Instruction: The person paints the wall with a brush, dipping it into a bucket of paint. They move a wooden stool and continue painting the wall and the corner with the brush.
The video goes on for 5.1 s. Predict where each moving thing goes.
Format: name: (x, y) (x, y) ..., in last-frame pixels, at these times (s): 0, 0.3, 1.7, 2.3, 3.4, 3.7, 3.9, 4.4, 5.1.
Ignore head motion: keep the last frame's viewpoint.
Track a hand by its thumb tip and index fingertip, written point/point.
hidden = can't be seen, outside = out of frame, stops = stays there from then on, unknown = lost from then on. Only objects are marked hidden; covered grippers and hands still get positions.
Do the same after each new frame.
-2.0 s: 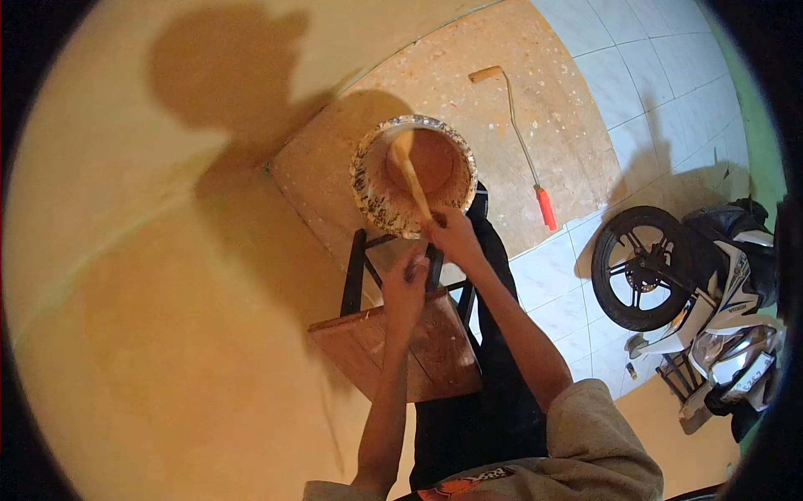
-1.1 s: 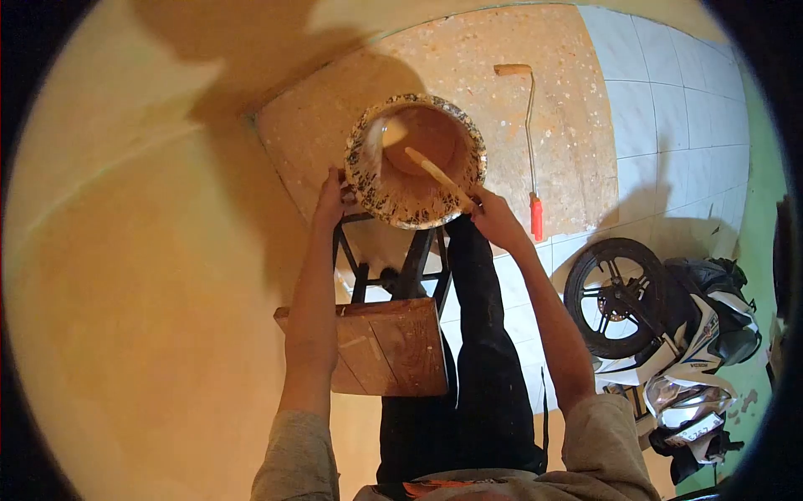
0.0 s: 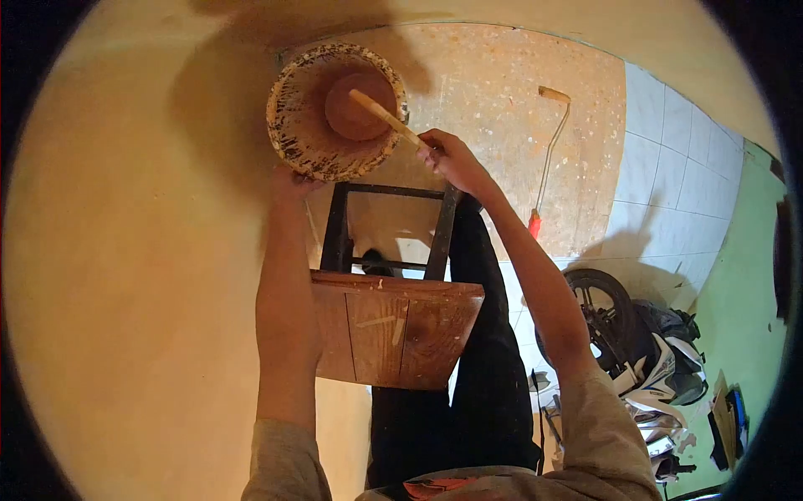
wooden-handled paintbrush: (386, 118) (475, 84) (521, 53) (429, 40) (571, 53) (503, 42) (491, 46) (522, 42) (443, 33)
left hand: (299, 153)/(305, 150) (289, 158)/(289, 156) (366, 269)/(369, 270) (362, 264)/(367, 267) (361, 254)/(357, 246) (373, 243)/(366, 235) (359, 257)/(351, 251) (366, 246)/(367, 244) (372, 268)/(370, 257)
right hand: (426, 153)/(420, 144) (476, 122)/(470, 112) (505, 59)/(504, 57) (436, 49)/(431, 35) (564, 64)/(566, 56) (502, 58)/(503, 46) (498, 54)/(495, 39) (517, 51)/(520, 44) (451, 49)/(453, 32)

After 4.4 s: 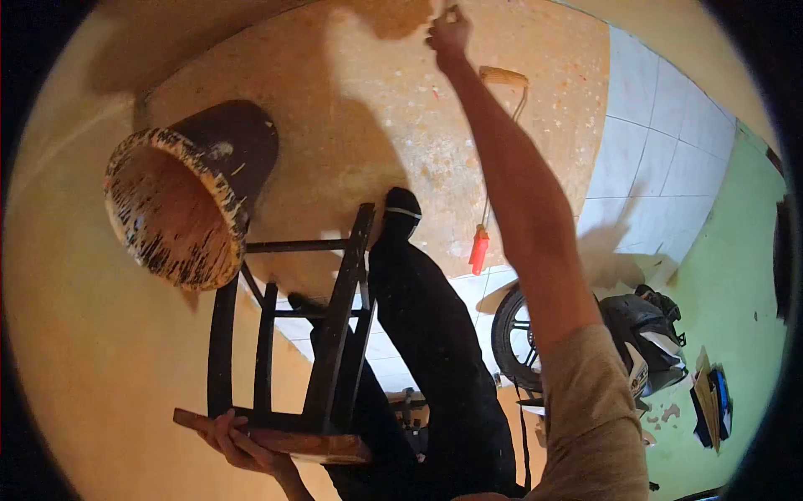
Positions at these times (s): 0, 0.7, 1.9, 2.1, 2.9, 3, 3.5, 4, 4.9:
wooden-handled paintbrush: (445, 6) (315, 19) (522, 281) (577, 287) (635, 236) (642, 216) (608, 79) (515, 10) (574, 47)
left hand: (226, 432)/(232, 415) (247, 430)/(244, 415) (252, 458)/(251, 449) (249, 452)/(247, 442) (275, 450)/(257, 442) (359, 425)/(341, 417) (605, 274)/(598, 265) (562, 290)/(554, 277) (579, 264)/(573, 244)
right hand: (437, 22)/(444, 9) (329, 40)/(330, 12) (515, 318)/(518, 297) (559, 317)/(560, 301) (624, 266)/(622, 256) (632, 250)/(631, 240) (608, 102)/(607, 99) (515, 29)/(516, 27) (570, 43)/(570, 42)

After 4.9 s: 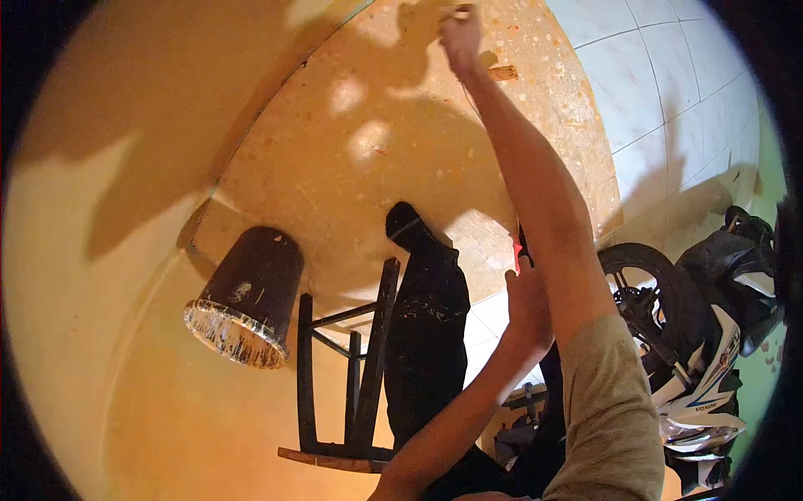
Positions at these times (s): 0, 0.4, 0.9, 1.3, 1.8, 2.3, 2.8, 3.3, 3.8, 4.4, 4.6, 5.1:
wooden-handled paintbrush: (459, 13) (346, 61) outside outside outside outside outside (400, 24) (388, 19) (315, 75) (332, 74) (219, 380)
left hand: (561, 286)/(552, 262) (551, 276)/(545, 262) (563, 253)/(551, 243) (558, 247)/(545, 233) (566, 244)/(546, 233) (572, 222)/(553, 208) (580, 209)/(562, 199) (573, 240)/(557, 228) (545, 285)/(529, 268) (502, 307)/(484, 287) (493, 310)/(481, 296) (428, 312)/(412, 298)
right hand: (448, 13)/(452, 9) (370, 73)/(365, 66) (411, 34)/(403, 19) (467, 3)/outside outside outside outside (429, 33)/(426, 24) (387, 30)/(396, 17) (336, 96)/(333, 76) (336, 96)/(347, 76) (212, 375)/(204, 373)

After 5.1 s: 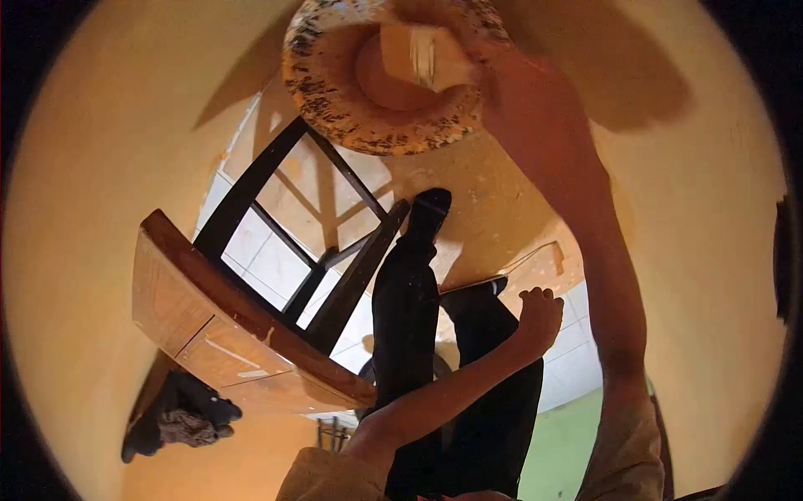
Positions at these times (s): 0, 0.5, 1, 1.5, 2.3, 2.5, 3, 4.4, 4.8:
wooden-handled paintbrush: (424, 56) (387, 64) (406, 55) (483, 74) (556, 136) (592, 198) (624, 235) (524, 91) (587, 173)
left hand: (557, 321)/(550, 306) (566, 275)/(558, 262) (576, 269)/(575, 248) (566, 312)/(566, 294) (544, 340)/(542, 325) (536, 357)/(536, 343) (527, 360)/(526, 344) (536, 326)/(530, 306) (528, 328)/(520, 310)
right hand: (484, 77)/(477, 47) (379, 65)/(377, 57) (411, 86)/(411, 75) (495, 126)/(497, 99) (537, 186)/(554, 157) (570, 241)/(577, 222) (611, 232)/(609, 233) (520, 113)/(529, 103) (566, 168)/(578, 170)

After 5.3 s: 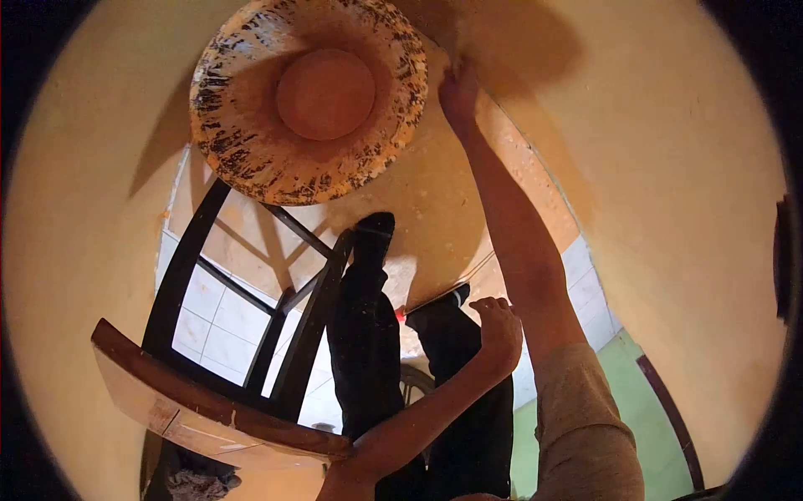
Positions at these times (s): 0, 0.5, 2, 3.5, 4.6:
wooden-handled paintbrush: (455, 48) hidden (506, 124) (591, 247) (625, 276)
left hand: (509, 326)/(498, 309) (519, 306)/(511, 292) (516, 325)/(505, 308) (490, 364)/(488, 353) (492, 357)/(490, 345)
right hand: (448, 73)/(455, 61) (423, 78)/(431, 69) (496, 152)/(502, 136) (580, 256)/(590, 251) (617, 287)/(611, 287)

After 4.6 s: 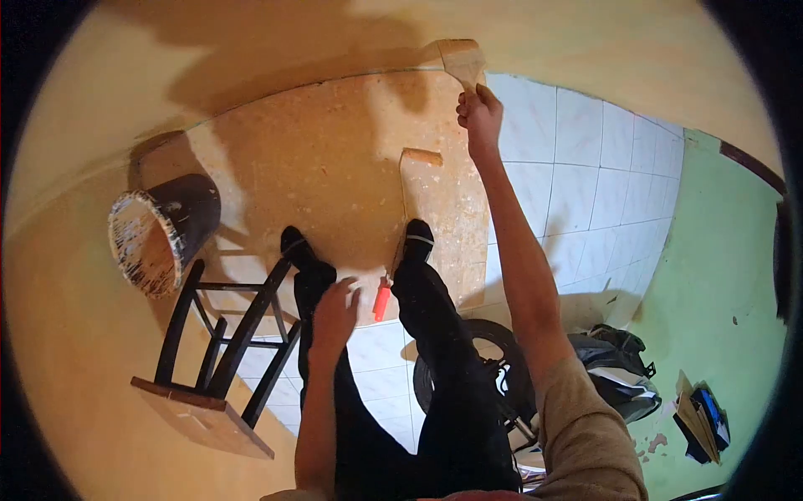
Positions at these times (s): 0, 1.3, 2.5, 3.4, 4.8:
wooden-handled paintbrush: (464, 68) (386, 76) (441, 53) (411, 57) outside
left hand: (361, 292)/(355, 281) (320, 381)/(315, 373) (324, 377)/(322, 373) (339, 374)/(333, 369) (336, 386)/(319, 375)
right hand: (470, 88)/(465, 96) (391, 82)/(384, 96) (430, 86)/(412, 106) (419, 75)/(416, 82) (336, 35)/(324, 94)

